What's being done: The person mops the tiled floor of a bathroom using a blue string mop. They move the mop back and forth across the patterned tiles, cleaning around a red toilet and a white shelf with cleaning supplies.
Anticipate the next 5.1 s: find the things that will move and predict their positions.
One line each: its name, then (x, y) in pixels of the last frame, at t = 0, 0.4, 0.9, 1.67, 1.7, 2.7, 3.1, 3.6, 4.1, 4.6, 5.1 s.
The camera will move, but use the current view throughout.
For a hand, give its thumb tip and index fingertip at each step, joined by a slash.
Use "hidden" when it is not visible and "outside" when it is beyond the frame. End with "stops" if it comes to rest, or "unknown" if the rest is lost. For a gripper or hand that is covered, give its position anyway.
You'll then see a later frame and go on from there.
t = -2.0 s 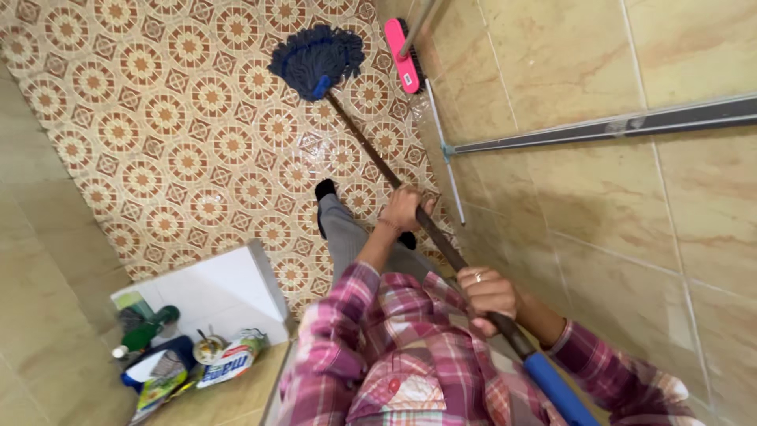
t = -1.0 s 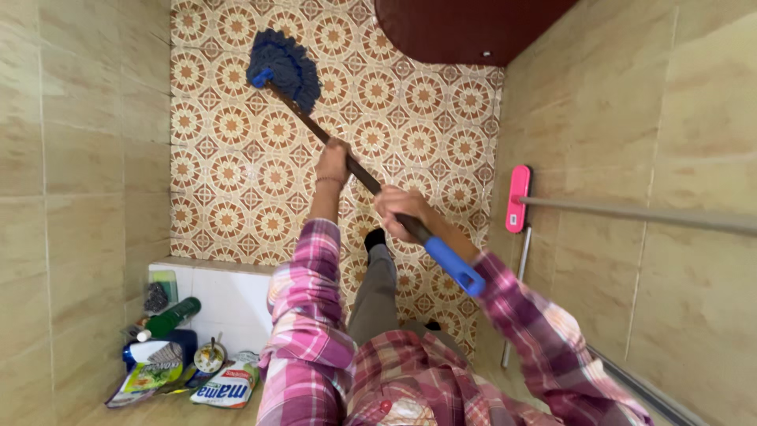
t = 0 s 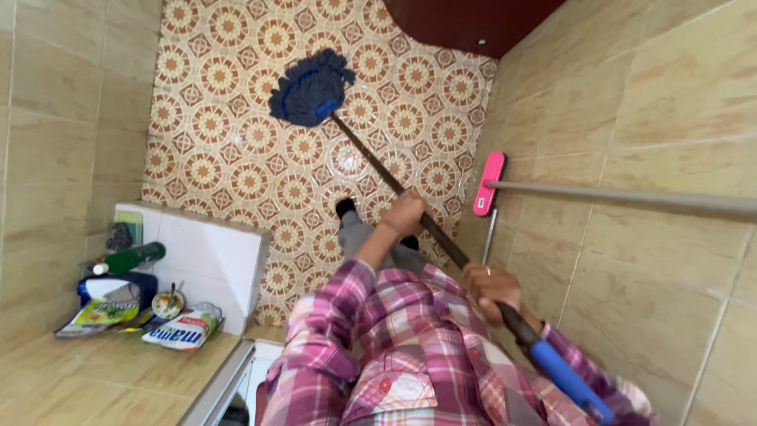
blue string mop with brown handle: (376, 163) (317, 103) (242, 27) (322, 52) (322, 48) outside (259, 69) (236, 16) outside outside (215, 3)
left hand: (425, 224)/(426, 223) (367, 153)/(361, 151) (299, 89)/(295, 85) (394, 128)/(395, 123) (392, 126)/(395, 120) (266, 69)/(261, 65) (314, 155)/(317, 149) (287, 109)/(287, 103) outside (253, 32)/(243, 26) (246, 105)/(248, 101)
right hand: (482, 299)/(485, 306) (368, 202)/(380, 208) (265, 113)/(290, 118) (415, 144)/(438, 149) (417, 139)/(441, 144) (177, 63)/(177, 47) (269, 193)/(286, 203) (234, 135)/(248, 146) outside (172, 19)/(190, 41) (187, 129)/(203, 149)

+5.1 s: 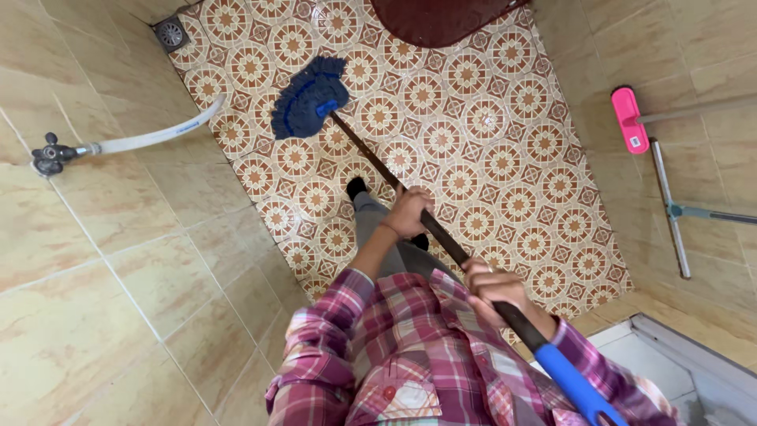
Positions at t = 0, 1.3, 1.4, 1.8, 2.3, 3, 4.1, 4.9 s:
blue string mop with brown handle: (376, 163) (458, 175) (476, 195) (492, 195) (457, 68) (480, 115) (447, 65) (543, 131)
left hand: (428, 224)/(428, 220) (498, 241)/(497, 235) (510, 265)/(510, 260) (513, 262)/(510, 257) (453, 133)/(451, 130) (490, 171)/(481, 168) (467, 126)/(467, 117) (581, 185)/(577, 177)
right hand: (464, 299)/(485, 308) (582, 327)/(606, 341) (598, 359)/(625, 376) (584, 356)/(600, 372) (521, 189)/(526, 204) (569, 264)/(599, 275) (547, 165)/(574, 161) (728, 250)/outside

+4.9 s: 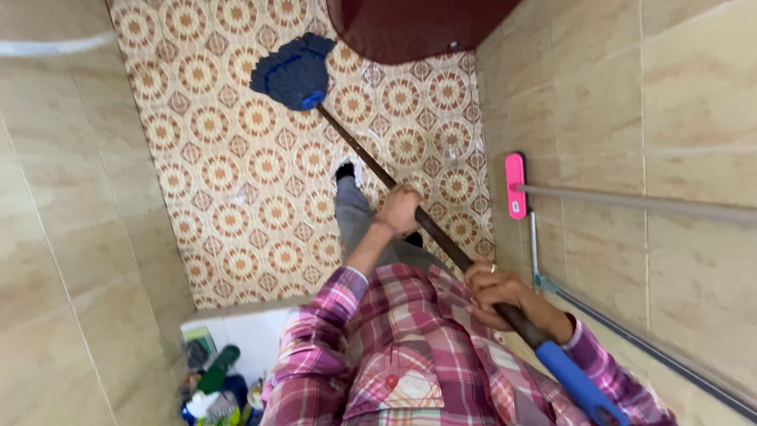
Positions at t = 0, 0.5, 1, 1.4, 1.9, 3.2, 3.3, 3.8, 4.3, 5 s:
blue string mop with brown handle: (367, 157) (351, 164) (260, 118) (283, 167) (382, 278) (269, 190) (295, 222) (324, 286) (208, 184) (227, 270)
left hand: (420, 221)/(418, 213) (417, 225)/(414, 218) (320, 167)/(320, 158) (333, 207)/(336, 198) (447, 345)/(447, 329) (327, 241)/(332, 237) (359, 281)/(361, 273) (396, 350)/(399, 349) (272, 221)/(272, 214) (321, 297)/(306, 295)
right hand: (470, 307)/(498, 310) (457, 298)/(484, 307) (305, 233)/(323, 242) (334, 312)/(355, 319) outside (327, 357)/(350, 364) (373, 406)/(399, 418) outside (243, 304)/(258, 310) outside

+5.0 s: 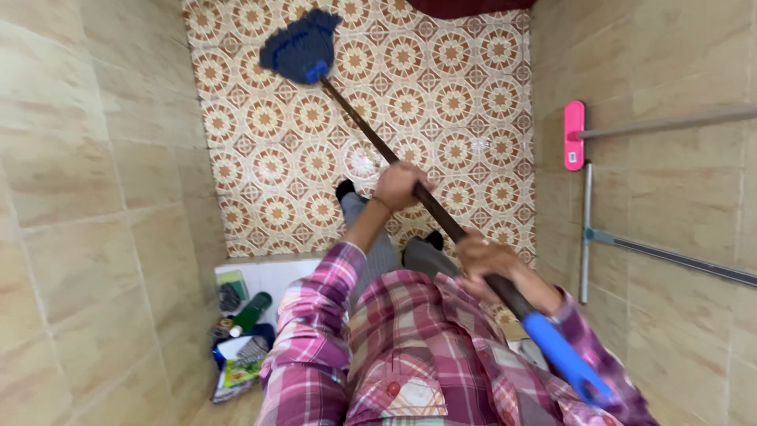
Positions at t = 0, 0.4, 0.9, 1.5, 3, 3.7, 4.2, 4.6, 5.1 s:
blue string mop with brown handle: (373, 137) (430, 205) (353, 127) (305, 98) (284, 115) (474, 271) (456, 211) (381, 92) (427, 136)
left hand: (435, 189)/(418, 190) (497, 253)/(483, 255) (408, 171)/(400, 174) (347, 152)/(347, 149) (333, 166)/(329, 162) (512, 340)/(514, 338) (486, 266)/(486, 259) (402, 140)/(401, 128) (440, 189)/(452, 184)
right hand: (457, 282)/(489, 285) (547, 359)/(582, 365) (430, 242)/(457, 244) (356, 226)/(383, 223) (342, 223)/(362, 219) outside (551, 355)/(573, 367) (431, 194)/(431, 189) (481, 276)/(508, 281)

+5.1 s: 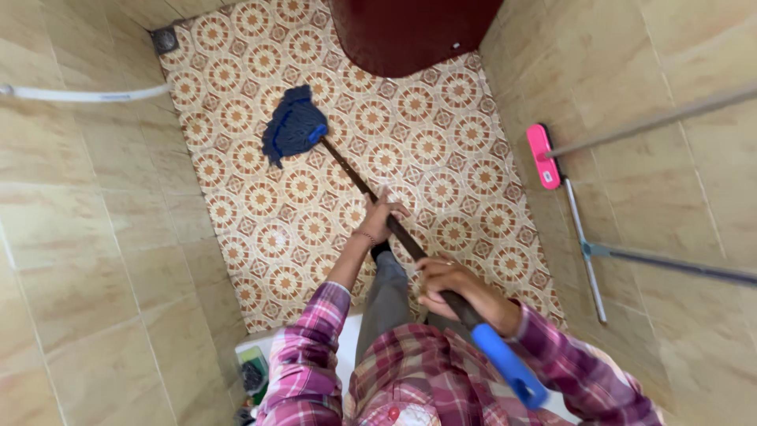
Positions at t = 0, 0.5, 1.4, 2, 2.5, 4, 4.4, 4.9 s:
blue string mop with brown handle: (356, 179) (474, 287) (390, 168) (502, 306) (473, 306) (583, 377) (555, 305) (482, 196)
left hand: (396, 224)/(405, 217) (524, 334)/(532, 330) (423, 210)/(417, 204) (552, 346)/(534, 341) (500, 343)/(496, 343) (614, 419)/(613, 416) (574, 354)/(565, 351) (484, 244)/(483, 235)
right hand: (416, 302)/(441, 302) outside (442, 269)/(451, 279) outside outside outside outside (541, 323)/(545, 332)

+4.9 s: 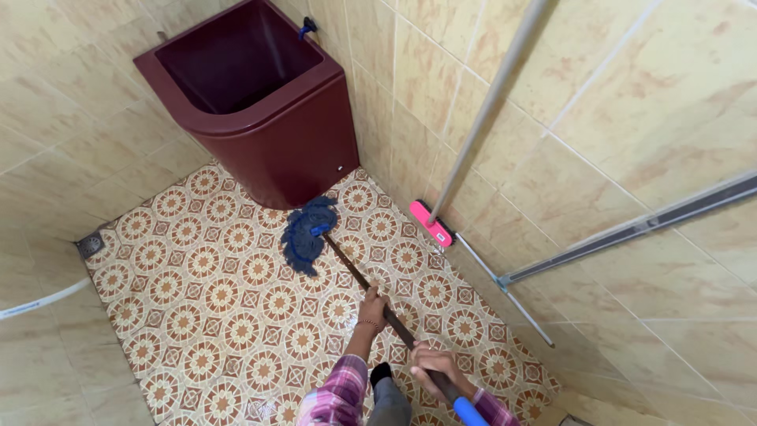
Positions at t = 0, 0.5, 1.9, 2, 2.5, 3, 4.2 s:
blue string mop with brown handle: (357, 275) (462, 385) (421, 291) (447, 318) (527, 408) (484, 294) (566, 384)
left hand: (392, 313)/(388, 305) outside (462, 338)/(462, 330) (492, 373)/(492, 360) outside (518, 353)/(517, 344) outside/(648, 425)
right hand: (415, 368)/(425, 375) outside (510, 417)/outside outside outside outside outside

